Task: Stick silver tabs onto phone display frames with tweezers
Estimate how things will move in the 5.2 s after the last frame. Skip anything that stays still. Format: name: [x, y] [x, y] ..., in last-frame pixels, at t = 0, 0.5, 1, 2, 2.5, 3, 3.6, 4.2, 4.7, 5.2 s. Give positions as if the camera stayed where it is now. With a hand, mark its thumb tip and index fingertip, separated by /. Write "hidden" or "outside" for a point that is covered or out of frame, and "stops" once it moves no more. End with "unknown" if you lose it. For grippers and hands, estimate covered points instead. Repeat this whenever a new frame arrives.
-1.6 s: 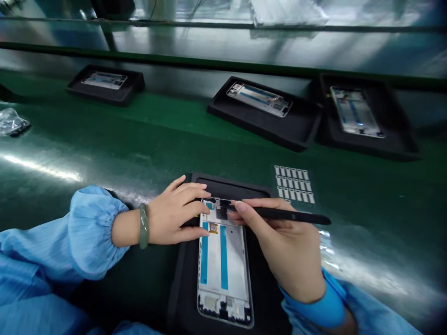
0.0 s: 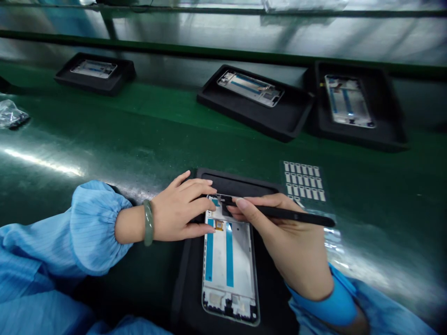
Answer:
black tweezers: [279, 213] [279, 213] [283, 209] [267, 188] [274, 190] [269, 189] [265, 192] [266, 197] [263, 190] [266, 186]
left hand: [215, 229]/[213, 210] [214, 229]/[220, 207] [220, 229]/[220, 200] stops
right hand: [239, 201]/[243, 202] [239, 200]/[243, 202] [241, 195]/[245, 194] [228, 186]/[234, 184] [232, 185]/[238, 183] [229, 187]/[233, 185] [229, 189]/[232, 186] [228, 190]/[232, 187] [225, 188]/[229, 184] [232, 185]/[235, 184]

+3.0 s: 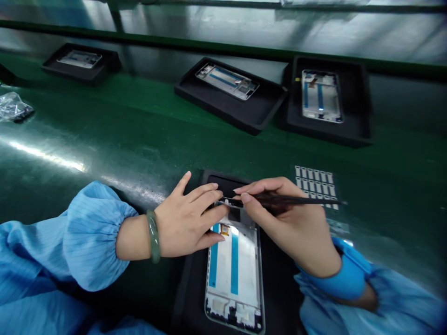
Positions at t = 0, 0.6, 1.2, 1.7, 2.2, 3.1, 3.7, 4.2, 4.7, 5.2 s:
black tweezers: [288, 200] [283, 203] [284, 209] [280, 200] [285, 197] [278, 195] [273, 194] [325, 197] [387, 201] outside
black tray with phone frame: [234, 260] [234, 260] [234, 260] [234, 260] [234, 260] [234, 260] [234, 260] [234, 260] [362, 131] [377, 115]
black tray with phone frame: [326, 99] [326, 99] [326, 99] [326, 99] [326, 99] [326, 99] [326, 99] [326, 99] [326, 99] [263, 87]
left hand: [224, 236]/[229, 210] [225, 236]/[228, 209] [227, 238]/[231, 207] [228, 237]/[230, 207] [228, 236]/[229, 206] [224, 234]/[229, 206] [224, 233]/[228, 205] [220, 228]/[225, 209] [216, 133]/[222, 108] [235, 115]/[235, 114]
right hand: [241, 195]/[246, 192] [241, 197]/[244, 194] [240, 198]/[244, 195] [236, 195]/[240, 191] [244, 193]/[248, 192] [240, 193]/[243, 191] [235, 193]/[237, 190] [317, 245]/[272, 229] outside/[426, 155] [433, 187]/[399, 180]

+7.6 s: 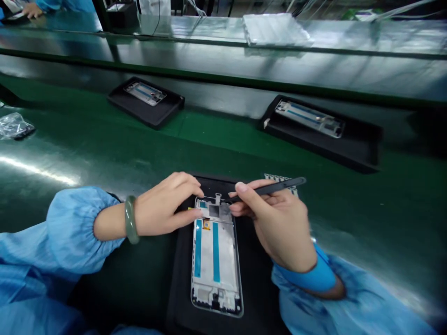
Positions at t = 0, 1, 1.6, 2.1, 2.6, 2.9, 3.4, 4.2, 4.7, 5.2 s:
black tweezers: [267, 189] [254, 198] [253, 202] [252, 196] [250, 197] [248, 197] [250, 197] [248, 192] [244, 199] [239, 203]
left hand: [202, 213]/[205, 198] [201, 233]/[204, 216] [201, 226]/[211, 212] stops
right hand: [236, 183]/[243, 189] [222, 190]/[231, 199] [218, 195]/[229, 203] [219, 192]/[228, 190] [217, 192]/[224, 193] [216, 193]/[223, 193] [218, 193]/[225, 194] [218, 191]/[222, 191] [218, 194]/[220, 194] [217, 197]/[217, 197]

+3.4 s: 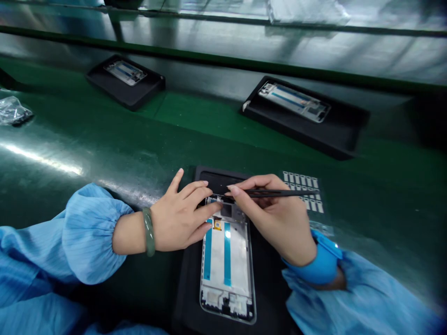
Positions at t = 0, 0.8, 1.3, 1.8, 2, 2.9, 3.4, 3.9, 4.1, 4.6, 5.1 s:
black tweezers: [269, 194] [267, 188] [262, 195] [256, 201] [273, 189] [255, 189] [250, 185] [261, 184] [255, 187] [258, 184] [247, 187]
right hand: [231, 188]/[238, 189] [231, 186]/[236, 186] [231, 189]/[234, 190] [230, 193]/[230, 193] [232, 187]/[240, 188] [225, 189]/[228, 187] [223, 185]/[226, 186] [229, 185]/[233, 186] [229, 186]/[230, 188] [228, 186]/[233, 185] [221, 186]/[223, 184]

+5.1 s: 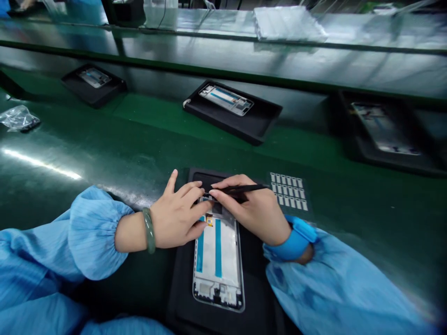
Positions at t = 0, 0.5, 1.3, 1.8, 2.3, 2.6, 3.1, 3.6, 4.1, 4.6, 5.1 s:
black tweezers: [239, 189] hidden hidden hidden hidden hidden hidden [374, 215] [301, 208] [295, 207] [291, 205]
black tray with phone frame: [219, 251] [219, 251] [209, 236] [257, 180] [356, 139] [345, 112] stops
black tray with phone frame: [383, 130] [372, 122] [366, 126] [368, 124] outside outside [339, 152] [200, 218] [216, 259] [218, 250] [218, 250]
left hand: [205, 222]/[212, 204] [265, 281]/[231, 245] [252, 234]/[225, 219] [234, 208]/[232, 208] [309, 147]/[306, 152] [312, 148]/[316, 131] [282, 149]/[275, 142] [158, 230]/[160, 197] [209, 291]/[217, 261] [260, 265]/[257, 233] [238, 224]/[235, 227]
right hand: [216, 188]/[218, 187] [370, 159]/[369, 148] [357, 159]/[359, 153] [362, 160]/[362, 154] [430, 171]/[430, 172] [420, 163]/[418, 162] [317, 186]/[314, 174] [384, 198]/[347, 207] [276, 199]/[283, 203] [275, 199]/[280, 204] [257, 199]/[267, 204]

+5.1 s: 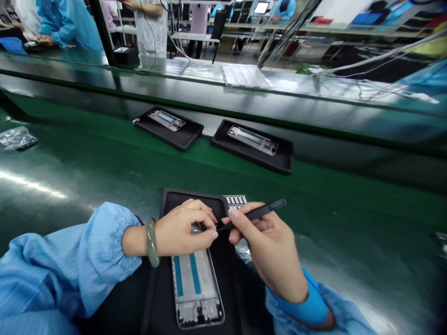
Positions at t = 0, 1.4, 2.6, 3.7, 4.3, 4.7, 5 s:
black tweezers: [253, 214] [212, 194] [211, 193] [220, 194] stops
left hand: [216, 234]/[214, 237] [187, 234]/[190, 224] [188, 234]/[191, 225] [188, 233]/[196, 221] stops
right hand: [228, 210]/[237, 215] [195, 196]/[204, 196] [192, 199]/[202, 198] [197, 199]/[204, 196] stops

